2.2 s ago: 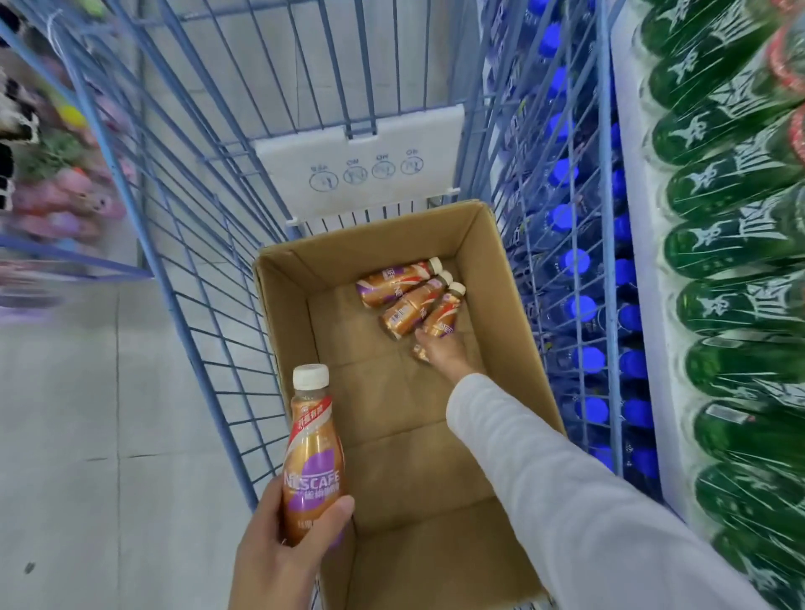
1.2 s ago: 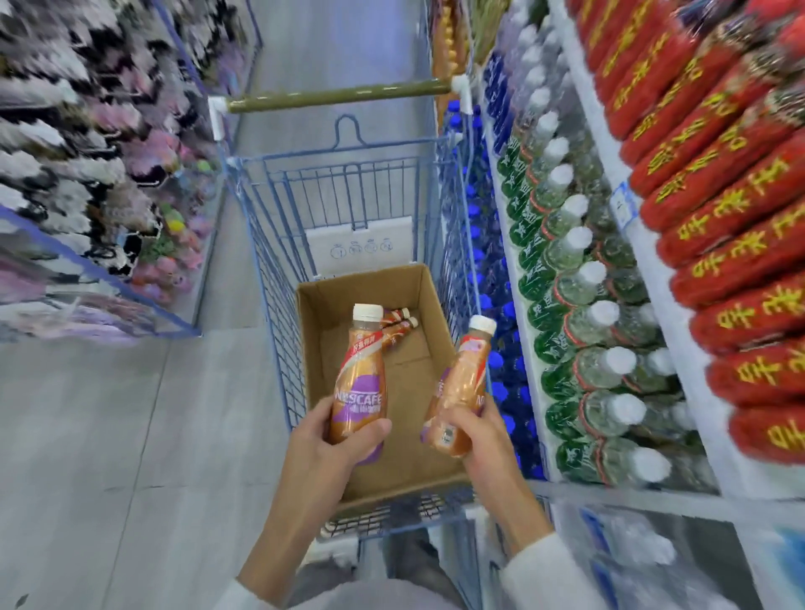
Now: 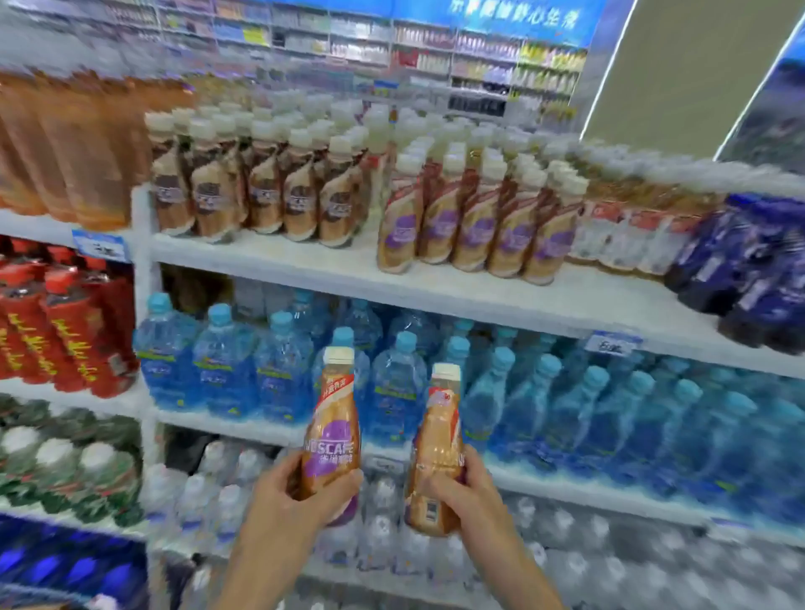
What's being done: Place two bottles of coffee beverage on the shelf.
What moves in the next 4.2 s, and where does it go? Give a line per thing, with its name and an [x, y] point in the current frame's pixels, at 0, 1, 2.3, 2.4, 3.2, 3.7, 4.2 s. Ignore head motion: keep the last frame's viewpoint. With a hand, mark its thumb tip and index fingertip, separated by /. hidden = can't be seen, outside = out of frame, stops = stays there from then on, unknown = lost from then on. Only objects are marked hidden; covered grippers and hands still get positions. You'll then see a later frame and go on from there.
Nescafe coffee bottle with purple label: [332, 434] [509, 241] [485, 241] [463, 237] [443, 224] stops
Nescafe coffee bottle with purple label: [436, 450] [582, 257] [530, 246] [510, 241] [483, 230] stops
left hand: [354, 495]/[342, 481] [533, 274]/[497, 247] [494, 275]/[460, 247] [476, 270]/[439, 243] [452, 259]/[427, 241] stops
right hand: [420, 502]/[421, 457] [552, 281]/[584, 253] [505, 278]/[536, 255] [488, 271]/[517, 251] [462, 258]/[494, 240] stops

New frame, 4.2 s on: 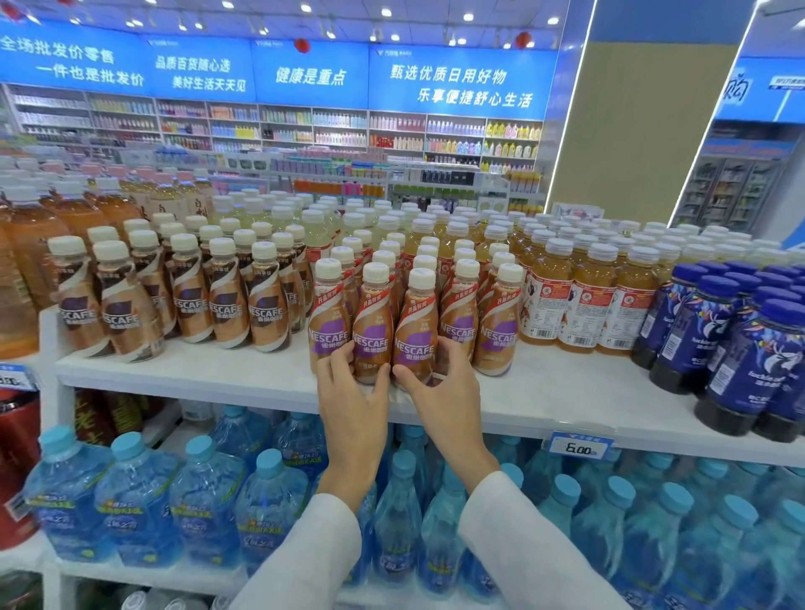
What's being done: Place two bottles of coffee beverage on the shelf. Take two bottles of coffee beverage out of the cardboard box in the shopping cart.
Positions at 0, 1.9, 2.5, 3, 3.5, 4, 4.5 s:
right hand: [395, 363]/[429, 335] outside outside unknown

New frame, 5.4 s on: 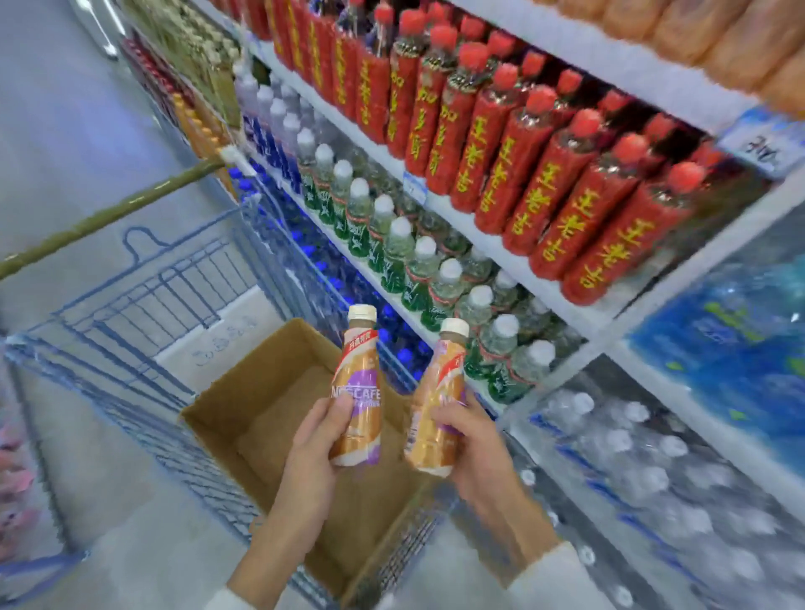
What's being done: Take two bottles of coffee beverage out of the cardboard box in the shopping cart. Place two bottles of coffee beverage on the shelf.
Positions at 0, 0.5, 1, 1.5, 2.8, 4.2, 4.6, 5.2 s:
Nescafe coffee bottle with purple label: [357, 387] [669, 450] outside outside outside outside outside outside
Nescafe coffee bottle with purple label: [439, 397] outside outside outside hidden hidden hidden hidden
left hand: [362, 400]/[366, 407] outside outside unknown
right hand: [427, 418]/[421, 393] outside outside outside unknown

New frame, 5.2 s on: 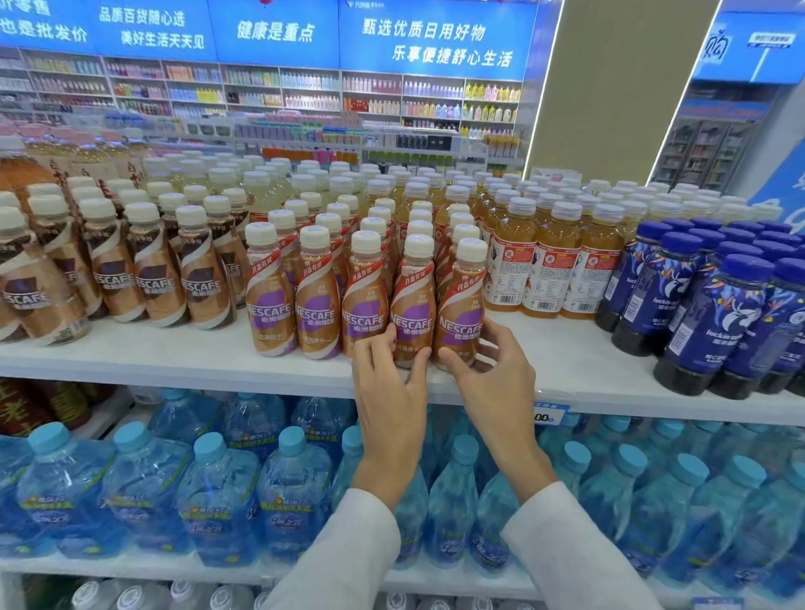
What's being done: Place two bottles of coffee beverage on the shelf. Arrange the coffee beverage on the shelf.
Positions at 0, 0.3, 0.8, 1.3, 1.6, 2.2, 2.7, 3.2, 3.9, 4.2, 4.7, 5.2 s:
Nescafe coffee bottle with purple label: [462, 306] [461, 305] [462, 305] [457, 323] stops
left hand: [426, 350]/[395, 331] [427, 349]/[394, 330] [426, 355]/[394, 327] [368, 421]/[343, 390] [231, 519]/[212, 490] [30, 353]/[15, 330] [54, 321]/[12, 298] stops
right hand: [440, 348]/[476, 315] [439, 347]/[478, 315] [438, 351]/[483, 315] [447, 397]/[457, 370] [382, 446]/[389, 423] [169, 324]/[204, 295] [182, 303]/[221, 271] [185, 306]/[223, 272] [130, 269]/[170, 251] [124, 270]/[171, 243] [188, 303]/[228, 274] [186, 303]/[230, 272]

